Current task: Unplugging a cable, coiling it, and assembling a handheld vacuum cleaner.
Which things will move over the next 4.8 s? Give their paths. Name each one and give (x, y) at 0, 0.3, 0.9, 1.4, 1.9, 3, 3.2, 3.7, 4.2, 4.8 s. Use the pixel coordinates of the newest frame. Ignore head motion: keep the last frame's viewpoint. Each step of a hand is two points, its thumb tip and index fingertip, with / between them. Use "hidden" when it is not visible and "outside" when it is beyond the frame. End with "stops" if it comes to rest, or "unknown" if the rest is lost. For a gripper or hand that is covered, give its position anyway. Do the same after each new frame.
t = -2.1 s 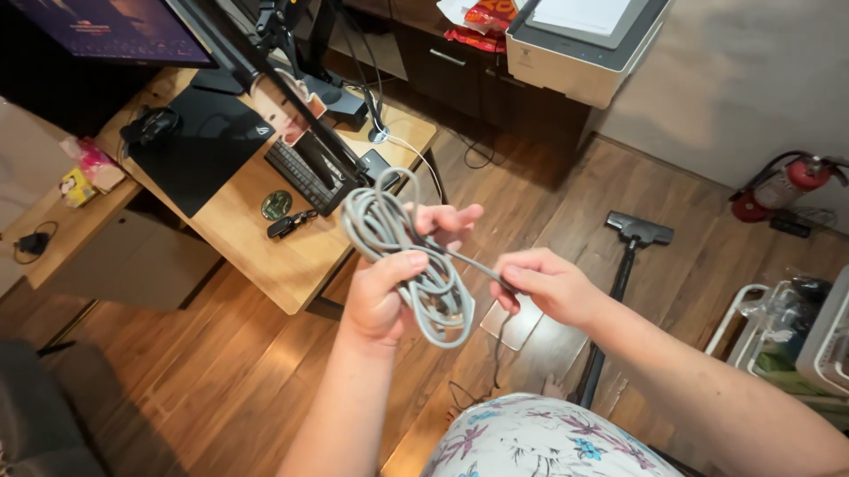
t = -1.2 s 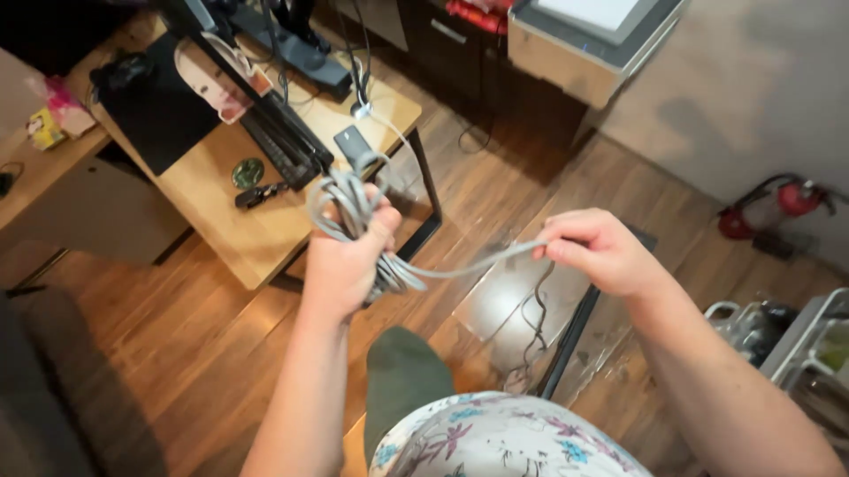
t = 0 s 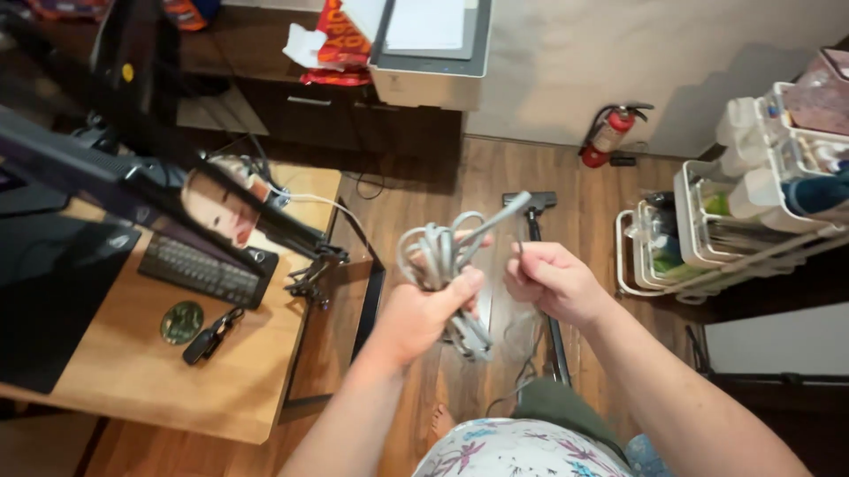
grey power cable: (444, 272) (501, 252) (454, 194) (418, 180) (483, 210) (551, 238) (518, 223) (449, 133) (310, 13) (422, 19)
left hand: (478, 278)/(483, 244) (525, 255)/(536, 224) (501, 182)/(493, 158) (445, 172)/(443, 150) (510, 196)/(528, 180) (584, 257)/(571, 250) (552, 234)/(552, 227) (518, 128)/(515, 127) outside outside
right hand: (529, 259)/(524, 283) (533, 262)/(537, 291) (608, 290)/(603, 312) (665, 285)/(650, 300) (681, 252)/(665, 267) (601, 214)/(614, 204) (601, 212)/(594, 199) (546, 289)/(515, 288) (574, 356)/(576, 354) (481, 244)/(475, 215)

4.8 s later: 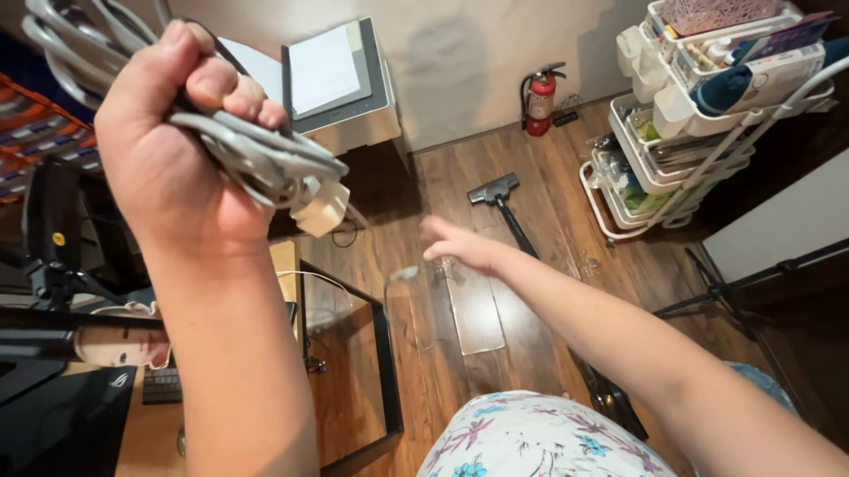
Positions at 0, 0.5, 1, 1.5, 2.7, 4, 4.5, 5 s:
grey power cable: (199, 119) (170, 126) (154, 187) (178, 200) (423, 233) (489, 232) (518, 221) (507, 227)
left hand: (174, 40)/(190, 75) (95, 31)/(117, 80) (108, 124)/(121, 156) (130, 163)/(133, 183) (428, 214)/(434, 210) (512, 224)/(506, 234) (543, 202)/(540, 196) (545, 243)/(540, 228)
right hand: (426, 255)/(417, 228) (380, 301)/(383, 309) (510, 217)/(511, 217) (637, 149)/(641, 162) (436, 220)/(436, 219) (518, 146)/(532, 160) (518, 125)/(554, 145) (529, 131)/(527, 125)

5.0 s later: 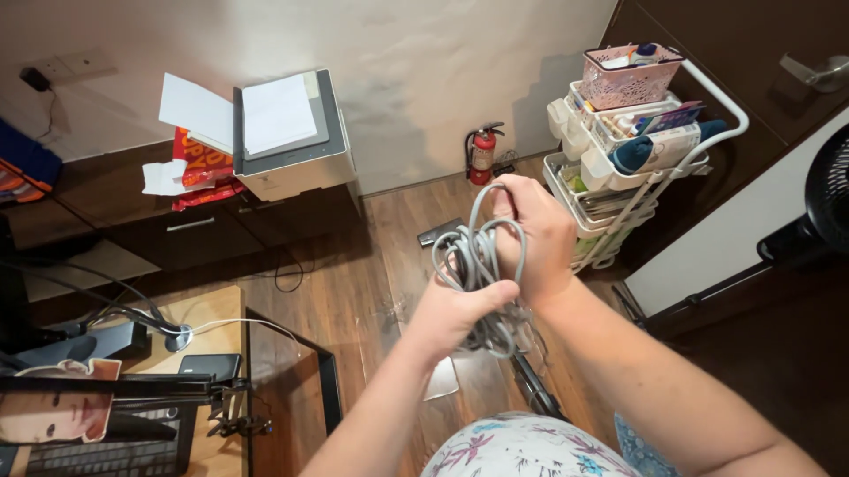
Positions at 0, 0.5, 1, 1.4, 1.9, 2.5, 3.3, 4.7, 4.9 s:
grey power cable: (480, 276) (475, 269) (433, 275) (427, 274) (335, 251) (455, 314) (475, 342) (602, 461) outside
left hand: (515, 290)/(509, 275) (490, 286)/(489, 283) (448, 267)/(452, 236) (438, 256)/(445, 246) (337, 219)/(338, 229) (485, 305)/(483, 295) (487, 337)/(501, 317) (620, 464)/(603, 437) outside
right hand: (498, 190)/(496, 184) (502, 192)/(497, 176) (463, 254)/(463, 253) (450, 263)/(450, 259) (496, 331)/(509, 341) (474, 290)/(493, 274) (566, 309)/(560, 325) outside outside

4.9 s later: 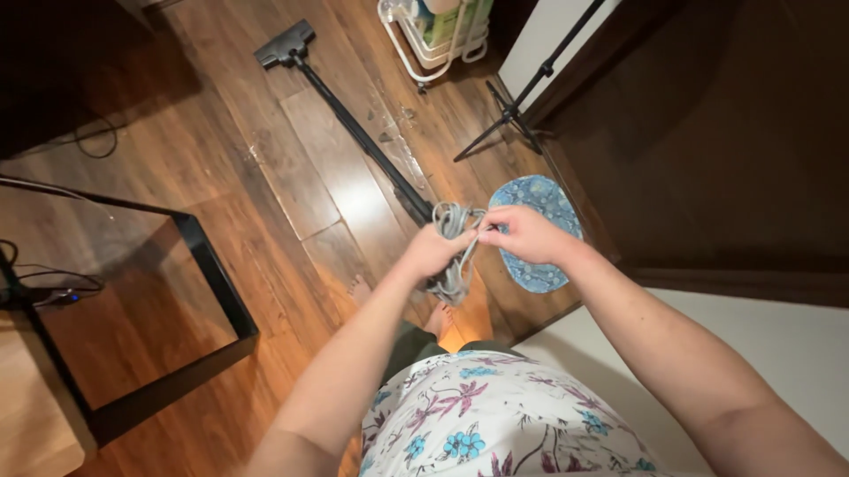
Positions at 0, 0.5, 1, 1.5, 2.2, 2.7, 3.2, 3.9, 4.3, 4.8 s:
grey power cable: (454, 249) (469, 269) (470, 274) (444, 228) (447, 217) (469, 204) (405, 227) (260, 239) (252, 272) (336, 277)
dark grey handheld vacuum body: (424, 215) (424, 215) (424, 215) (424, 215) (424, 215) (424, 215) (424, 215) (410, 144) (354, 232) (259, 230)
left hand: (473, 235)/(470, 239) (501, 256)/(503, 252) (489, 270)/(491, 264) (456, 240)/(459, 228) (459, 228)/(466, 210) (482, 211)/(483, 199) (417, 223)/(413, 218) (280, 230)/(265, 214) (276, 267)/(260, 233) (343, 276)/(346, 235)
right hand: (481, 240)/(483, 239) (491, 246)/(496, 240) (497, 244)/(486, 222) (481, 209)/(468, 185) (489, 185)/(483, 182) (492, 169)/(496, 170) (475, 254)/(489, 238) (479, 219)/(475, 216) (418, 117)/(397, 114) (348, 87)/(329, 86)

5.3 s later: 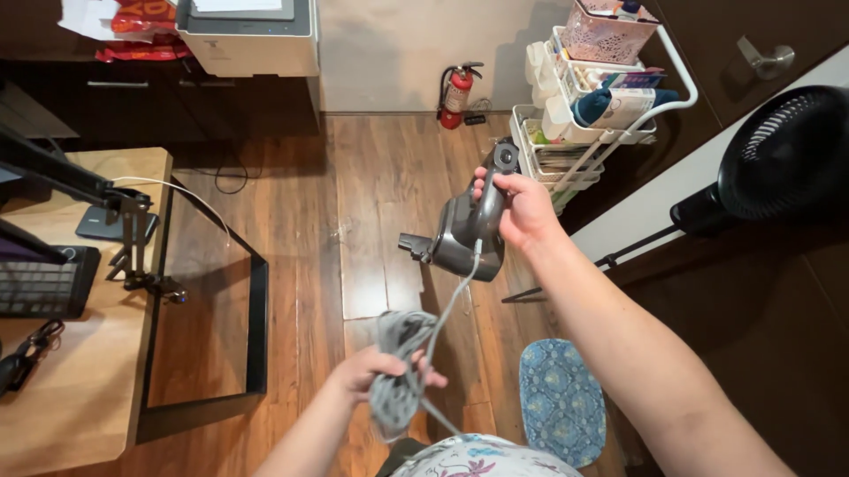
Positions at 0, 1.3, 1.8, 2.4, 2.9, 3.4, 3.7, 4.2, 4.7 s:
grey power cable: (401, 368) (416, 304) (437, 284) (449, 188) (501, 157) (480, 149) (498, 151) (489, 153) (409, 204)
dark grey handheld vacuum body: (474, 225) (440, 299) (468, 266) (494, 193) (539, 159) (512, 146) (527, 135) (511, 131) (428, 178)
white tiered rolling cart: (590, 103) (590, 103) (590, 103) (590, 103) (591, 121) (581, 132) (566, 134) (515, 143) (474, 139)
left hand: (399, 369)/(415, 361) (428, 285)/(436, 276) (438, 256)/(454, 250) (441, 162)/(467, 155) (498, 129)/(518, 135) (465, 123)/(483, 113) (485, 124)/(498, 119) (477, 128)/(486, 117) (397, 183)/(398, 164)
right hand: (498, 176)/(481, 173) (437, 266)/(425, 266) (456, 234)/(446, 239) (595, 169)/(583, 172) (667, 144)/(670, 149) (672, 147)/(669, 147) (657, 149)/(653, 149) (611, 140)/(608, 141) (568, 122)/(569, 121)

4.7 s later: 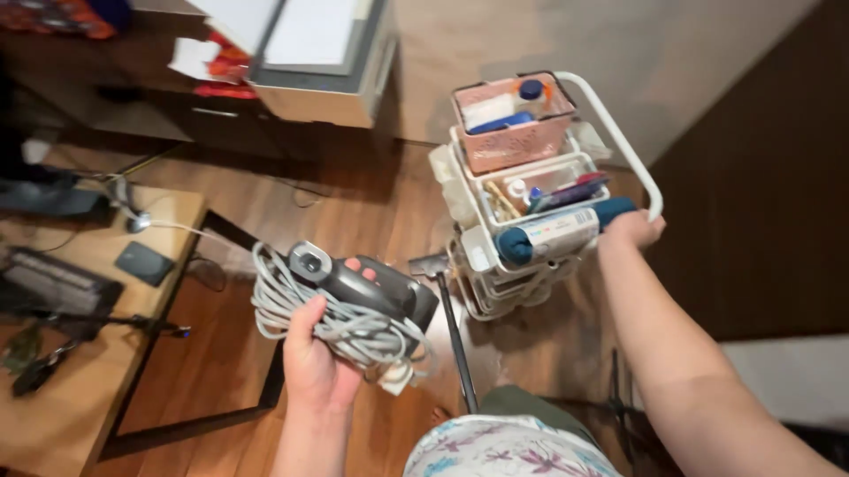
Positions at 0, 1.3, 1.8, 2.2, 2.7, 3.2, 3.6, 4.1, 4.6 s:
grey power cable: (332, 321) (378, 180) (392, 157) (380, 188) (395, 369) outside outside outside outside
dark grey handheld vacuum body: (369, 291) (401, 157) (413, 131) (397, 156) (398, 338) outside outside outside outside
white tiered rolling cart: (528, 199) (466, 118) (479, 113) stops
left hand: (317, 298)/(344, 265) (364, 159)/(373, 151) (384, 139)/(388, 134) (372, 176)/(379, 161) (410, 349)/(396, 335) outside outside outside outside
right hand: (644, 209)/(646, 206) (556, 60)/(552, 58) (559, 38)/(558, 36) (518, 28)/(519, 9) (406, 271)/(403, 274) (434, 433)/(434, 439) outside (333, 440)/(337, 442) (362, 427)/(365, 430)

